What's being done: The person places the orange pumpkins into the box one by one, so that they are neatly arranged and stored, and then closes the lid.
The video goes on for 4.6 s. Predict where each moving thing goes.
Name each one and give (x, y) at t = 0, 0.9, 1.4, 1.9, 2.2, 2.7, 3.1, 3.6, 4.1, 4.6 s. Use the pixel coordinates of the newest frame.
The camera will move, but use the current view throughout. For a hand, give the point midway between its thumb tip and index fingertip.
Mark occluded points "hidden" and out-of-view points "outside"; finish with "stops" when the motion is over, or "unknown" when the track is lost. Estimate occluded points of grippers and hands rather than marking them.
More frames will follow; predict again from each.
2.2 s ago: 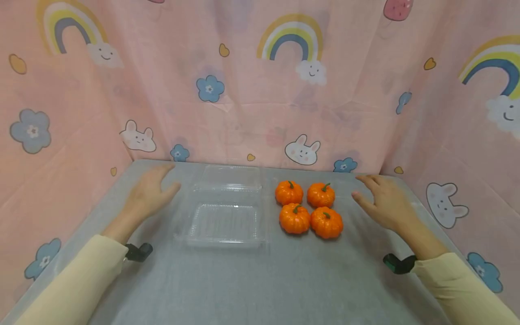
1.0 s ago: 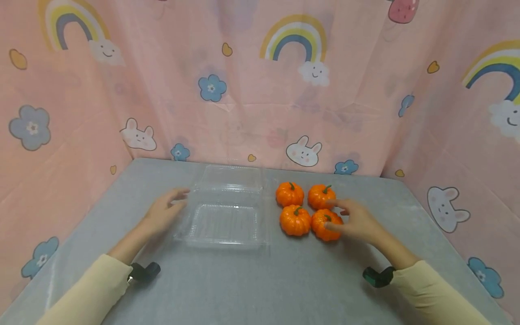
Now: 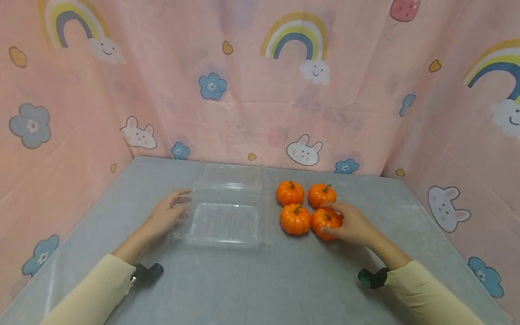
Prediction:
small orange pumpkin: (327, 224) (331, 217) (329, 205) (316, 196) (305, 193) (287, 191) (272, 192) (255, 197) (236, 202) (224, 208)
right hand: (328, 217) (332, 210) (330, 199) (315, 190) (305, 188) (287, 186) (273, 188) (255, 193) (238, 199) (225, 203)

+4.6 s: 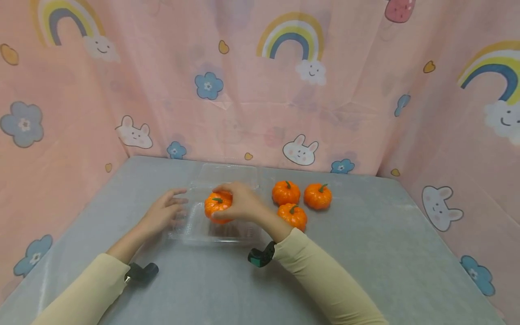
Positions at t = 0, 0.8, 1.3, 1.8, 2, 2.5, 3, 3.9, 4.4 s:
small orange pumpkin: (219, 208) (200, 218) (197, 221) stops
right hand: (221, 203) (201, 214) (199, 217) (199, 218) (199, 217) (200, 214) (206, 214) (239, 208) (265, 203)

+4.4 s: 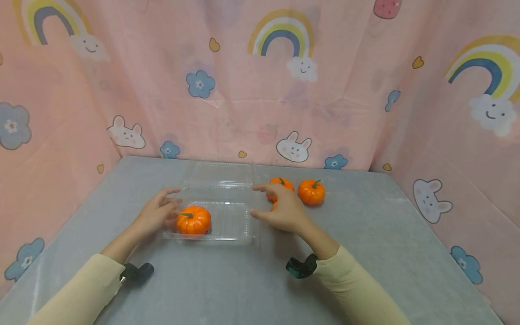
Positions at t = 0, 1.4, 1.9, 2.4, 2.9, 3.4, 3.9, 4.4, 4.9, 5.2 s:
small orange pumpkin: hidden (285, 214) (285, 215) (285, 215) (282, 210) (275, 203) (257, 200) (240, 205) (231, 212) (229, 218)
right hand: (259, 200) (289, 207) (289, 208) (289, 209) (287, 203) (279, 195) (262, 194) (243, 199) (234, 208) (232, 212)

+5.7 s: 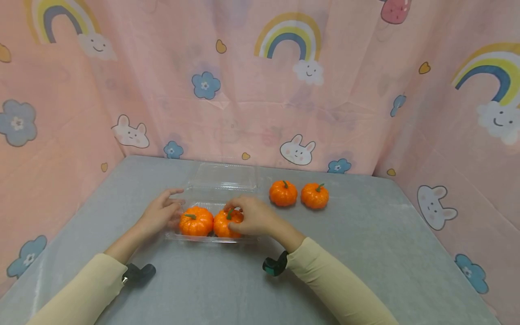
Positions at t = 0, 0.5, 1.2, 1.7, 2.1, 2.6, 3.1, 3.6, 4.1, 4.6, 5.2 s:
right hand: (235, 218) (237, 214) (251, 193) (270, 181) (284, 173) (303, 169) (317, 170) (325, 175) (327, 182) (327, 186) (325, 188)

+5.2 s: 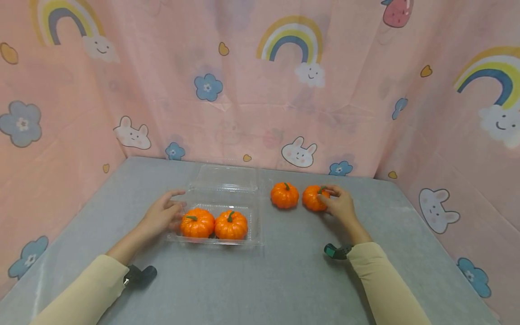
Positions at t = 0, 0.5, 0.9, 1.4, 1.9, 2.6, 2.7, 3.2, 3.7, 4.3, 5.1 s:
small orange pumpkin: (316, 199) (317, 199) (318, 196) (318, 189) (313, 180) (298, 176) (295, 176) (277, 173) (259, 174) (236, 179) (217, 187)
right hand: (327, 191) (327, 191) (329, 189) (330, 181) (323, 174) (308, 171) (304, 171) (285, 168) (267, 169) (244, 175) (223, 185)

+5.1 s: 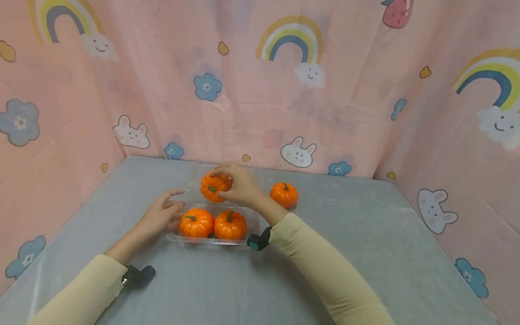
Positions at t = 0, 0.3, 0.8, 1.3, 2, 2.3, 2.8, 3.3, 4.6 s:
small orange pumpkin: (216, 187) (210, 191) (206, 194) (204, 195) stops
right hand: (222, 185) (216, 190) (212, 191) (212, 193) (211, 192) (212, 192) (212, 194) (211, 193) (235, 181)

